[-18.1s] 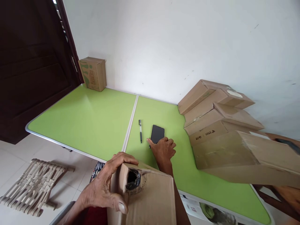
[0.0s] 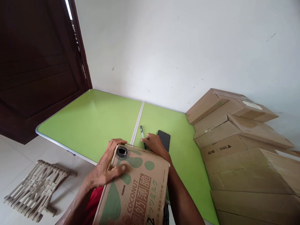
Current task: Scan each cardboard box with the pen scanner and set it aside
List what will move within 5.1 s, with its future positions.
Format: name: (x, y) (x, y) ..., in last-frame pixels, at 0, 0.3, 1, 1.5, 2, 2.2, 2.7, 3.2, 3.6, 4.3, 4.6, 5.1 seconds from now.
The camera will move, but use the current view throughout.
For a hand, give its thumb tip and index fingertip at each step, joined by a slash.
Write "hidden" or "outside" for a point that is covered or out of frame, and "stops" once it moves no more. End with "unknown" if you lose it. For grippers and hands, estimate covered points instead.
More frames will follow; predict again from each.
black smartphone: (164, 140) (162, 142) (170, 147) (169, 182) (125, 186) (141, 184) (174, 153) (163, 147) stops
cardboard box with green coconut print: (134, 187) (134, 190) (136, 194) (124, 211) (141, 200) (111, 212) (139, 206) (140, 205) (133, 197) (101, 184) (84, 149) (97, 102)
left hand: (124, 165)/(127, 145) (125, 165)/(127, 145) (125, 164)/(126, 145) (130, 167)/(132, 146) (123, 185)/(131, 151) (127, 172)/(131, 147) (125, 164)/(127, 143) (122, 163)/(125, 141) (111, 156)/(120, 141) (84, 160)/(93, 146) (52, 133)/(77, 129) (105, 121)/(83, 110)
right hand: (142, 139)/(146, 142) (155, 145)/(167, 147) (168, 150)/(166, 147) (194, 183)/(158, 171) (149, 179)/(118, 185) (170, 182)/(136, 177) (179, 149)/(176, 152) (167, 147)/(166, 152) (166, 161)/(169, 154) (124, 188)/(134, 154) (109, 148)/(118, 125) (106, 118)/(111, 112)

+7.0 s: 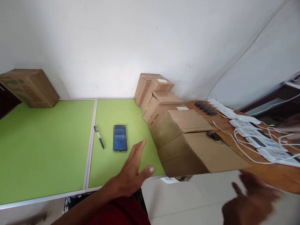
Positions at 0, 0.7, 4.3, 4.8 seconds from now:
plain brown cardboard box with a corner hole: (199, 155) (173, 169) outside (87, 200)
left hand: (153, 167)/(145, 141) (148, 168)/(145, 143) outside/(90, 191) (83, 196)/(85, 177)
right hand: (267, 180)/(229, 160) (196, 179)/(178, 161) (90, 201)/(85, 209) unknown

